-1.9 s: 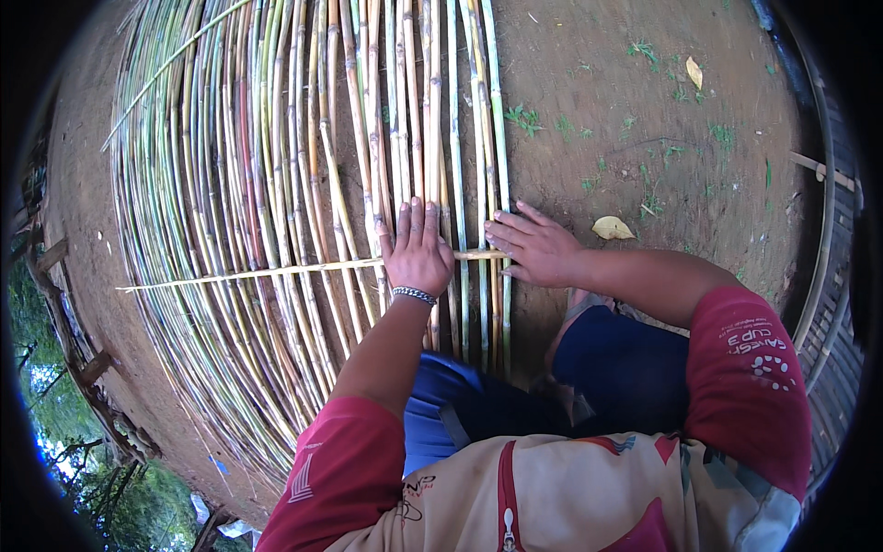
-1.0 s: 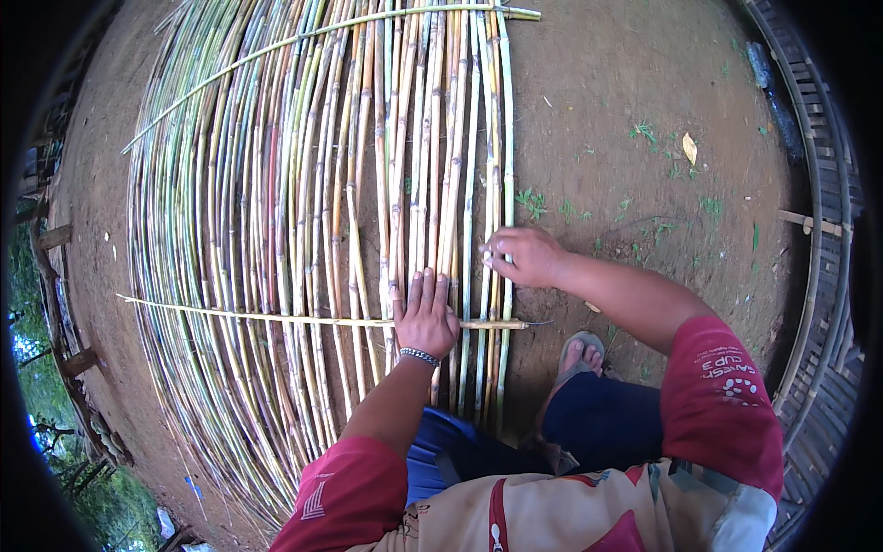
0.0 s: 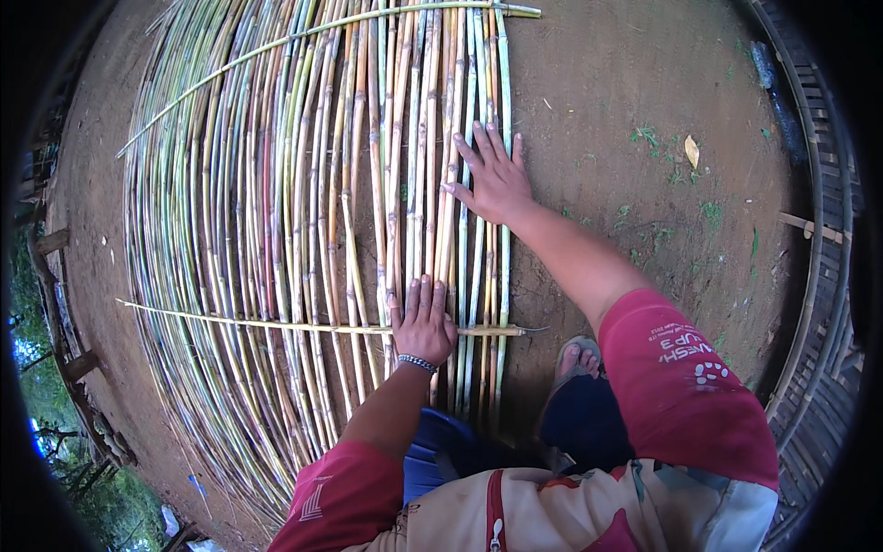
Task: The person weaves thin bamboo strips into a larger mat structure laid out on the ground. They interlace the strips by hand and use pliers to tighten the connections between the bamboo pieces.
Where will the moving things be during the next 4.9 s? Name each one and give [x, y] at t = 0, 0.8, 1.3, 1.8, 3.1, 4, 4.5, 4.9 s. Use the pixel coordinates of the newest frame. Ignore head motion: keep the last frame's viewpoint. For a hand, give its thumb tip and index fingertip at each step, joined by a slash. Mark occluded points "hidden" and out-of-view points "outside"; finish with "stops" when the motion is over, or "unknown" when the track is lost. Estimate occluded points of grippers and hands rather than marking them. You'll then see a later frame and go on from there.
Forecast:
thin tie wire: hidden [640, 233] [640, 233] [640, 233] [590, 316] [517, 323] stops
left hand: [443, 318]/[437, 283] [438, 314]/[433, 279] [431, 313]/[431, 278] [448, 324]/[424, 276] [471, 343]/[446, 317] [524, 347]/[503, 337] [522, 346]/[509, 345] [516, 333]/[508, 336]
right hand: [451, 185]/[461, 136] [516, 335]/[516, 323] [513, 326]/[511, 320] [644, 230]/[639, 208] [600, 311]/[593, 308] [529, 301]/[523, 296] [520, 296]/[518, 294] [528, 299]/[525, 294]

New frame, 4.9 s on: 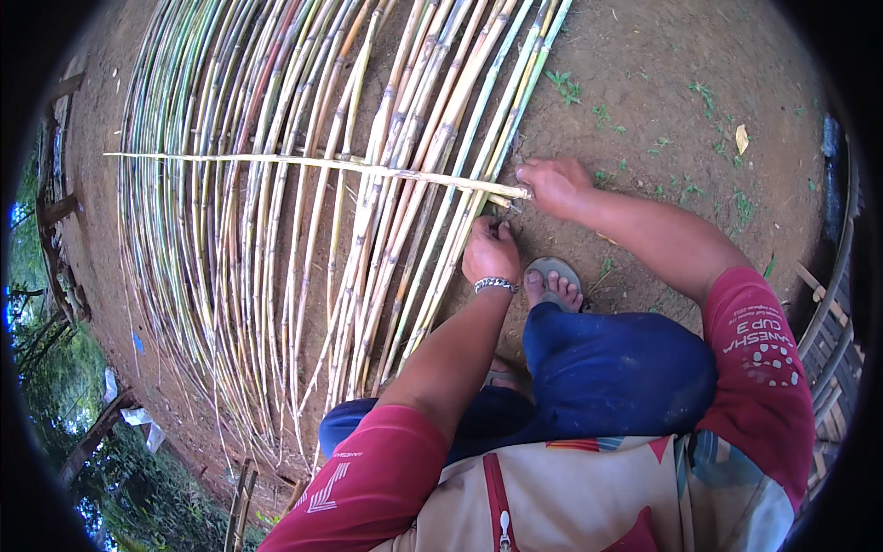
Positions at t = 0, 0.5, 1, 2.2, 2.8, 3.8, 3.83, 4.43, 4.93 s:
thin pale bamboo cross strip: [315, 161] [310, 162] [306, 166] [306, 162] [314, 141] [314, 141] [314, 141] [316, 137] [306, 152]
left hand: [503, 223]/[493, 226] [497, 194]/[495, 208] [493, 199]/[491, 210] [481, 235]/[477, 236] [493, 235]/[485, 237] [485, 238]/[486, 229] [484, 238]/[484, 229] [488, 237]/[480, 229] [479, 239]/[486, 227]
right hand: [529, 188]/[527, 180] [523, 184]/[523, 179] [513, 186]/[511, 179] [495, 180]/[513, 180] [506, 189]/[505, 181] [516, 170]/[514, 172] [516, 170]/[514, 172] [492, 188]/[508, 179] [502, 202]/[510, 192]

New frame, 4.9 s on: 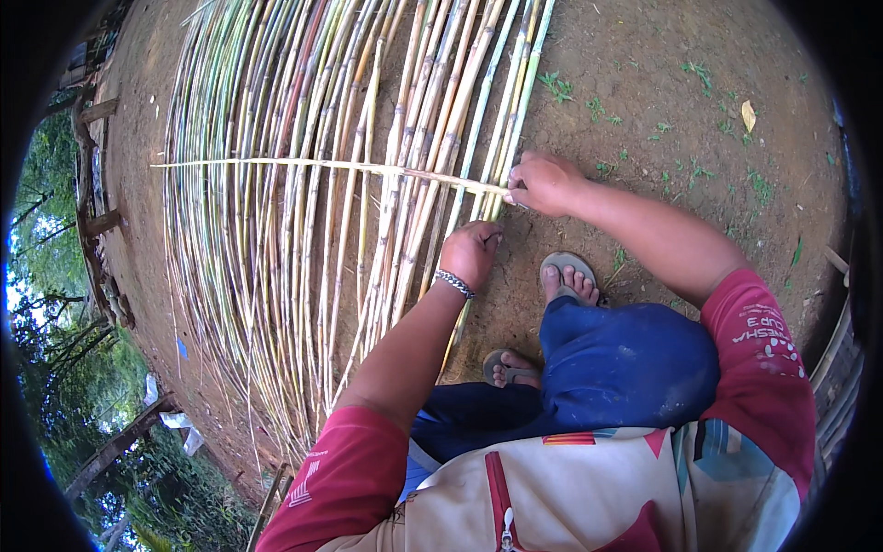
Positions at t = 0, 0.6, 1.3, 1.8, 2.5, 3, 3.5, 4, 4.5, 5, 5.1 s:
thin tie wire: [501, 207] [505, 208] [508, 195] [506, 188] [515, 200] [508, 209] [505, 214] [501, 196] stops
left hand: [493, 237]/[500, 226] [497, 239]/[502, 231] [505, 200]/[499, 197] [504, 205]/[498, 202] [506, 199]/[498, 199] [508, 195]/[498, 198] [502, 210]/[498, 203] [498, 210]/[494, 190] stops
right hand: [512, 200]/[520, 191] [510, 205]/[520, 198] [515, 204]/[521, 190] [526, 171]/[521, 174] [522, 194]/[521, 202] [502, 231]/[507, 227] [502, 241]/[508, 234] [506, 204]/[509, 197] [515, 196]/[515, 194] [517, 207]/[514, 204] [515, 206]/[515, 204]

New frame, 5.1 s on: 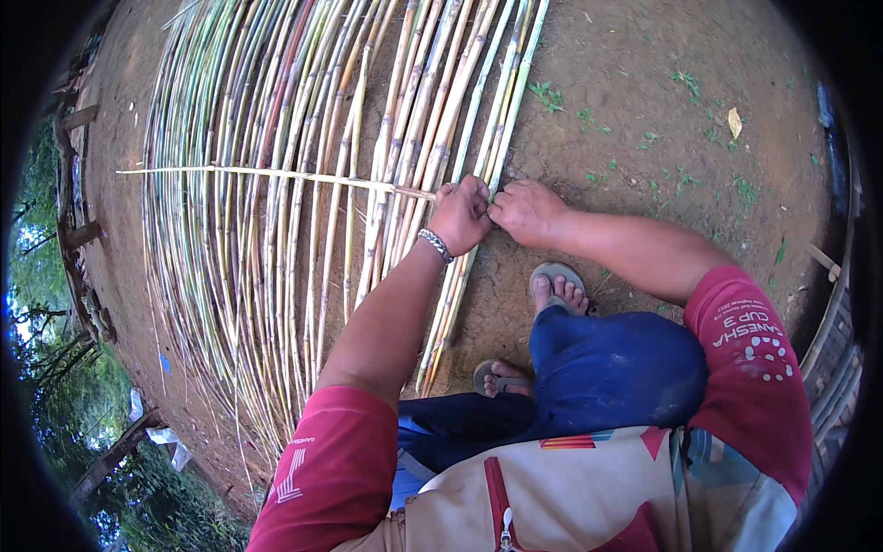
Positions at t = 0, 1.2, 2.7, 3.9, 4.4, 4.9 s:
pliers with dark handles: hidden hidden hidden hidden [579, 227] [527, 205]
left hand: [483, 219]/[482, 196] [480, 214]/[482, 184] [455, 210]/[459, 179] [478, 214]/[480, 182] [481, 215]/[485, 182] unknown
right hand: [504, 218]/[503, 216] [502, 212]/[495, 204] [624, 368]/[645, 369] [545, 280]/[566, 278] [627, 255]/[621, 241] [577, 226]/[572, 203]

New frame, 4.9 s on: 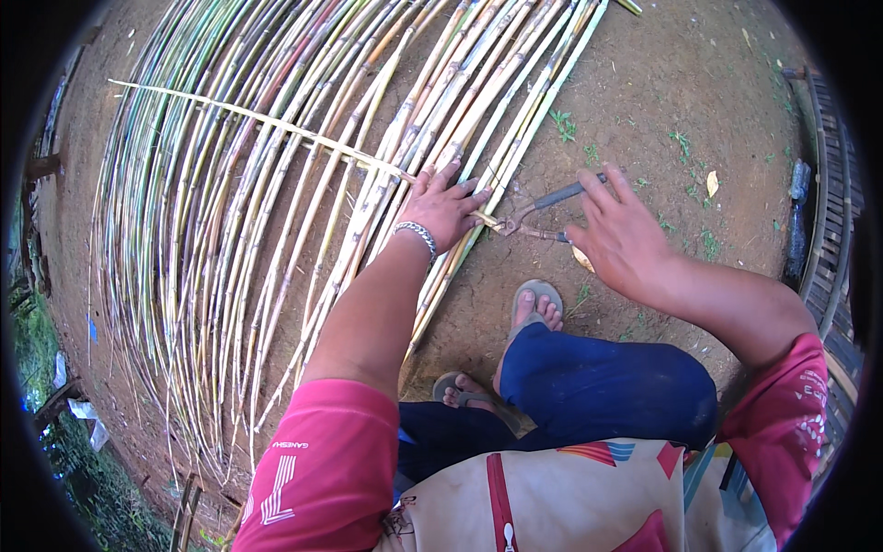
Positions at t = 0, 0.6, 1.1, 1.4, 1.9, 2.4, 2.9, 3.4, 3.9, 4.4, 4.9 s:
pliers with dark handles: [541, 218] [528, 216] [525, 216] [523, 217] [535, 237] [537, 257] [529, 265] [535, 249] [523, 235] [532, 259] [532, 256]
right hand: [587, 245]/[582, 224] [578, 249]/[559, 213] [573, 231]/[568, 211] [564, 223]/[567, 214] [568, 266]/[575, 259] [568, 294]/[571, 281] [546, 299]/[545, 290] [572, 288]/[565, 238] [573, 267]/[563, 256] [557, 298]/[555, 270] [545, 296]/[544, 277]

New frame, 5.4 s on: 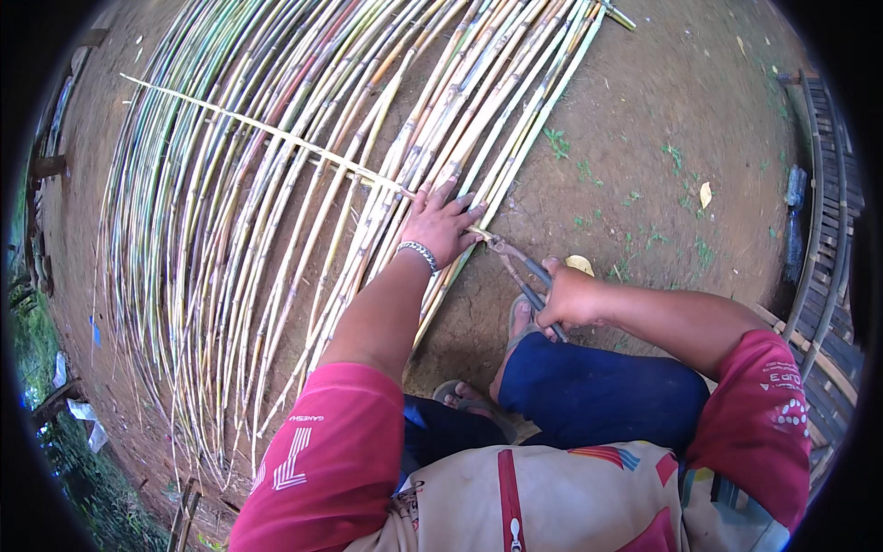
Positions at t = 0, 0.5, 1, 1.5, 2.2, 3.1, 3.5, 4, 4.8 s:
thin pale bamboo cross strip: [306, 145] [306, 145] [306, 145] [306, 145] [306, 145] [306, 145] [306, 145] [306, 145] [328, 169]
pliers with dark handles: [527, 275] [526, 236] [527, 263] [526, 259] [496, 286] [476, 281] [478, 279] [472, 294] [476, 295]
right hand: [541, 325]/[546, 275] [569, 246]/[561, 221] [541, 287]/[540, 283] [539, 282]/[541, 282] [484, 316]/[492, 313] [464, 319]/[473, 310] [465, 314]/[476, 305] [447, 333]/[461, 320] [454, 342]/[468, 327]

